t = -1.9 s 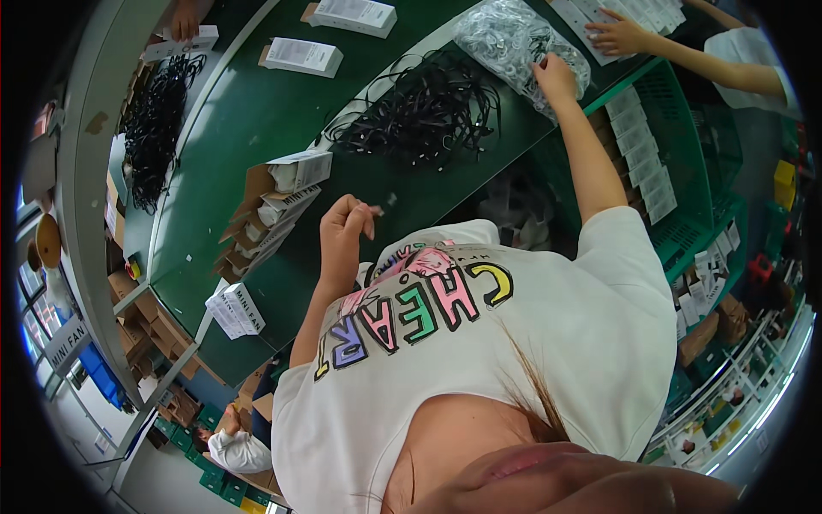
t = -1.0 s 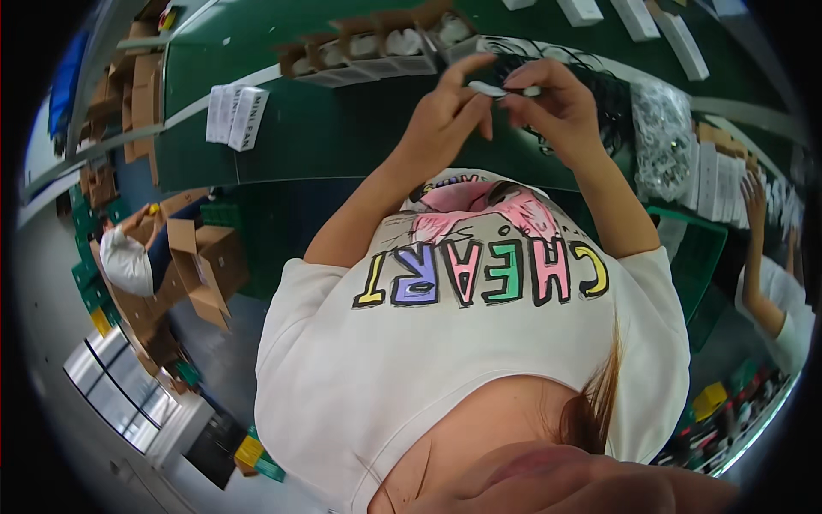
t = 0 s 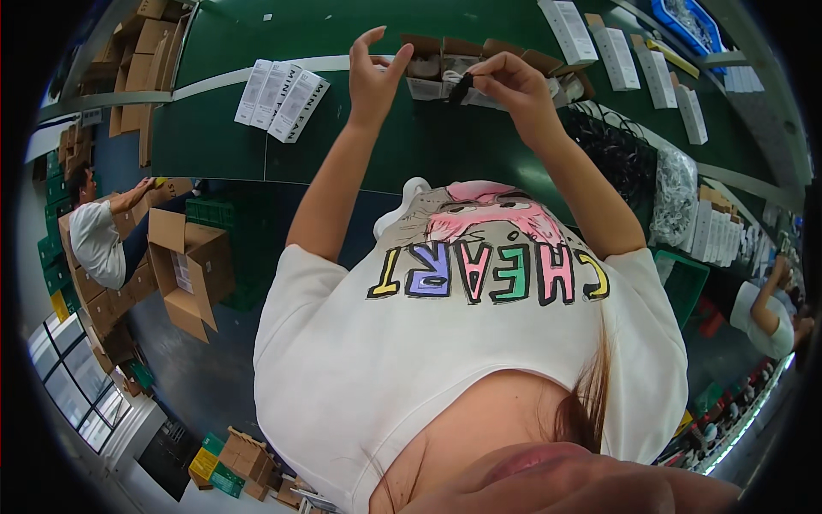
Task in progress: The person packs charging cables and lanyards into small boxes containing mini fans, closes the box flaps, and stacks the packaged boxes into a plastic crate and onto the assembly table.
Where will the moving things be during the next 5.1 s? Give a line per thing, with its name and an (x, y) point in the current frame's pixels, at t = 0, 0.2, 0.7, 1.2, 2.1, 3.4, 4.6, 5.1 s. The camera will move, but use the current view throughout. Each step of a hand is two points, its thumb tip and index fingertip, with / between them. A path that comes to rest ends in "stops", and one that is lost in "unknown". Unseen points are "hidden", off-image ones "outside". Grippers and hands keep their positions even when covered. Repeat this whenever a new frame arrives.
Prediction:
white mini fan box: (424, 71) (420, 76) (425, 75) (412, 98) (416, 97) (325, 103) stops
bunch of open white S17 boxes: hidden hidden hidden hidden hidden (580, 36) (562, 64) (679, 98)
coiled white charging cable: (455, 80) (416, 60) hidden hidden hidden hidden hidden hidden
black lanyard: (460, 89) (420, 71) hidden hidden hidden hidden hidden hidden
left hand: (408, 47)/(383, 32) (419, 62)/(421, 42) (421, 60)/(426, 58) (397, 84)/(402, 73) (412, 113)/(411, 86) (386, 68)/(377, 43) (540, 21)/(519, 21) (646, 64)/(633, 27)
right hand: (476, 82)/(475, 76) (435, 61)/(435, 58) (424, 85)/(424, 78) (429, 120)/(421, 98) (433, 113)/(428, 85) (601, 138)/(601, 135) (588, 44)/(582, 46) (670, 134)/(674, 136)

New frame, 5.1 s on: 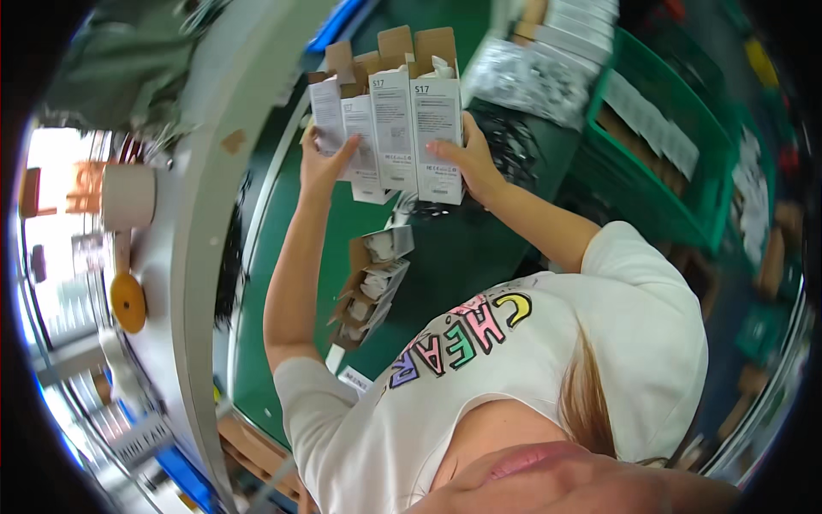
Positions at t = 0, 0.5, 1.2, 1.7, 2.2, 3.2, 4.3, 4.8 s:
bunch of open white S17 boxes: (388, 126) (631, 343) (612, 439) (590, 451) (596, 419) (613, 430) hidden hidden
black lanyard: hidden hidden hidden hidden hidden hidden (523, 138) (500, 126)
left hand: (359, 139)/(325, 128) (600, 286)/(602, 213) (607, 413)/(631, 385) (587, 433)/(602, 416) (594, 409)/(606, 395) (576, 398)/(581, 392) (469, 272)/(471, 259) (459, 119)/(409, 87)
right hand: (432, 147)/(441, 123) (610, 371)/(627, 348) (588, 452)/(592, 441) (574, 461)/(573, 455) (586, 431)/(583, 426) (585, 376)/(585, 372) (524, 132)/(523, 127) (474, 93)/(466, 86)

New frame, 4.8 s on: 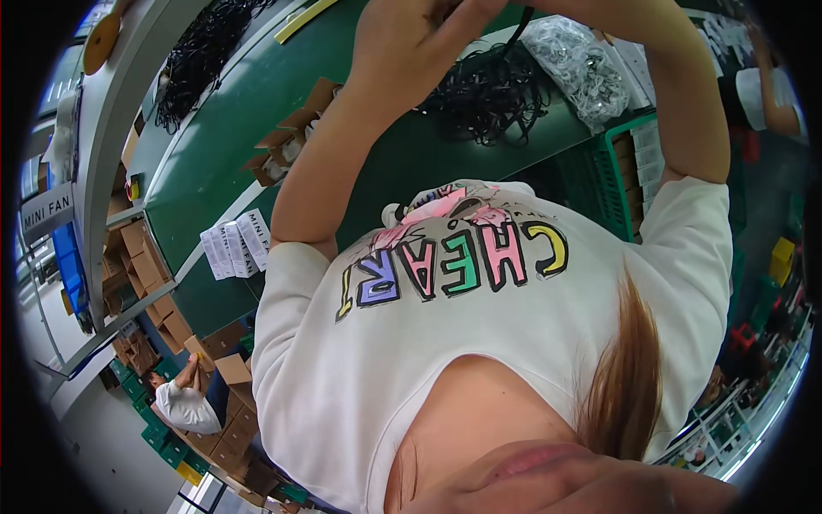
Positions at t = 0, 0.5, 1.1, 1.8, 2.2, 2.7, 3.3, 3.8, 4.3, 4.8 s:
white mini fan box: (267, 170) (267, 170) (267, 170) (267, 170) (267, 170) (267, 170) (267, 170) (295, 161) (294, 161) (283, 190)
black lanyard: (519, 28) (356, 31) (458, 107) (441, 114) (384, 149) (315, 187) (287, 232) (270, 179) hidden hidden
coiled white charging cable: hidden hidden (602, 70) (555, 68) (402, 130) (309, 191) (292, 231) (277, 171) hidden hidden
left hand: outside (332, 24)/(311, 27) (454, 103)/(445, 116) (442, 126)/(441, 100) (391, 158)/(390, 164) (332, 201)/(330, 209) (282, 221)/(300, 232) (282, 159)/(279, 144) (285, 159)/(284, 145) (272, 191)/(269, 172)
right hand: outside outside (595, 66)/(595, 71) (561, 82)/(555, 64) (397, 131)/(392, 125) (308, 184)/(310, 178) (299, 227)/(281, 228) (279, 175)/(271, 170) (313, 172)/(309, 169) (310, 195)/(285, 180)

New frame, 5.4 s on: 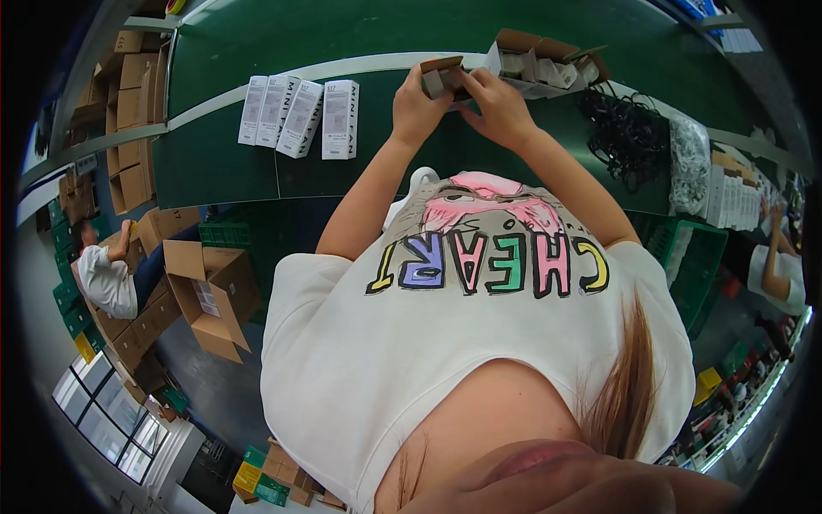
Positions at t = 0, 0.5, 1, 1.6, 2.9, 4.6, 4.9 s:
white mini fan box: (443, 80) (450, 88) (450, 85) (450, 89) (337, 114) stops
black lanyard: hidden hidden hidden hidden (591, 86) (758, 167) (765, 173)
left hand: (444, 86)/(430, 56) (430, 84)/(429, 59) (451, 102)/(449, 75) (453, 113)/(437, 70) (435, 127)/(425, 94) (750, 146)/(755, 117) (750, 134)/(734, 149)
right hand: (466, 104)/(456, 68) (472, 111)/(469, 78) (471, 101)/(467, 72) (481, 117)/(467, 96) (596, 71)/(596, 69) (794, 168)/(792, 154) unknown

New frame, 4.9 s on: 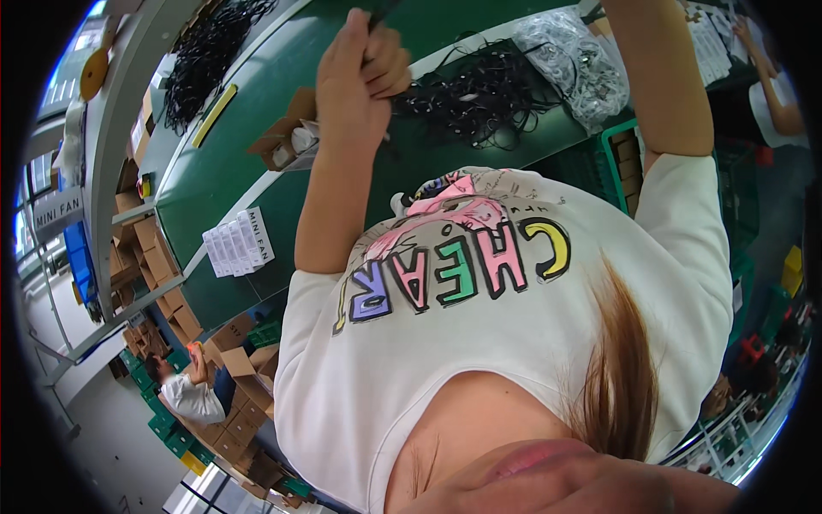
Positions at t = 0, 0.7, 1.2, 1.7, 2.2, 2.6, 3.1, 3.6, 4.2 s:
white mini fan box: (280, 152) (280, 152) (280, 152) (280, 152) (280, 152) (280, 152) (280, 152) (314, 143) (309, 182)
black lanyard: (381, 18) (444, 119) (474, 109) (442, 120) (359, 185) (355, 216) (285, 174) hidden hidden
coiled white charging cable: hidden (582, 62) (619, 85) (451, 110) (362, 181) (358, 203) (281, 181) hidden hidden
left hand: (347, 15)/(371, 50) (447, 117)/(438, 134) (462, 115)/(470, 112) (442, 133)/(437, 131) (341, 185)/(340, 189) (324, 200)/(328, 203) (271, 178)/(256, 167) (301, 144)/(303, 132) (294, 180)/(301, 170)

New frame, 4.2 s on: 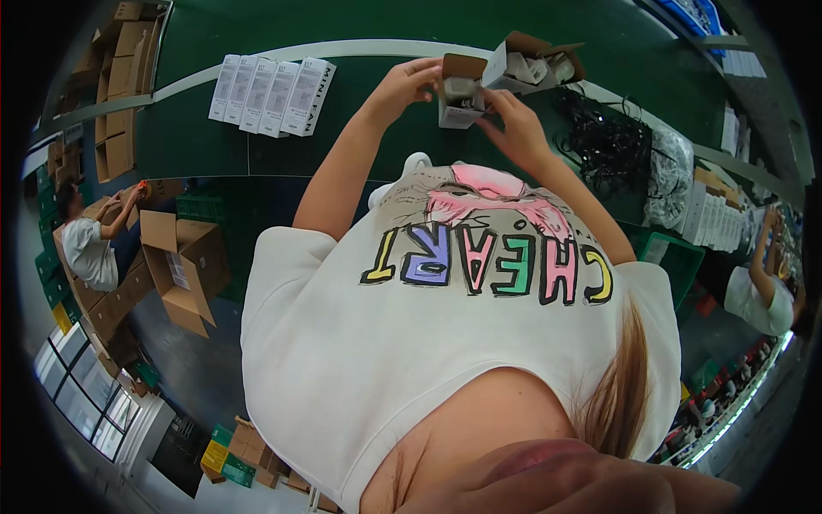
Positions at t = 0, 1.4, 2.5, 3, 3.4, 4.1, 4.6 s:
white mini fan box: (461, 95) (453, 104) (314, 77) (326, 81) stops
black lanyard: hidden hidden (641, 106) (739, 156) (654, 159) (642, 166) (658, 155)
left hand: (445, 78)/(451, 74) (461, 125)/(440, 80) (325, 83)/(288, 75) (745, 205)/(751, 162) (669, 163)/(651, 168) (650, 150)/(640, 164) (659, 156)/(667, 135)
right hand: (482, 118)/(484, 94) (483, 131)/(472, 114) (663, 97)/(662, 96) (767, 160)/(758, 145) (708, 196)/(705, 186) (668, 193)/(672, 190) (677, 190)/(673, 178)

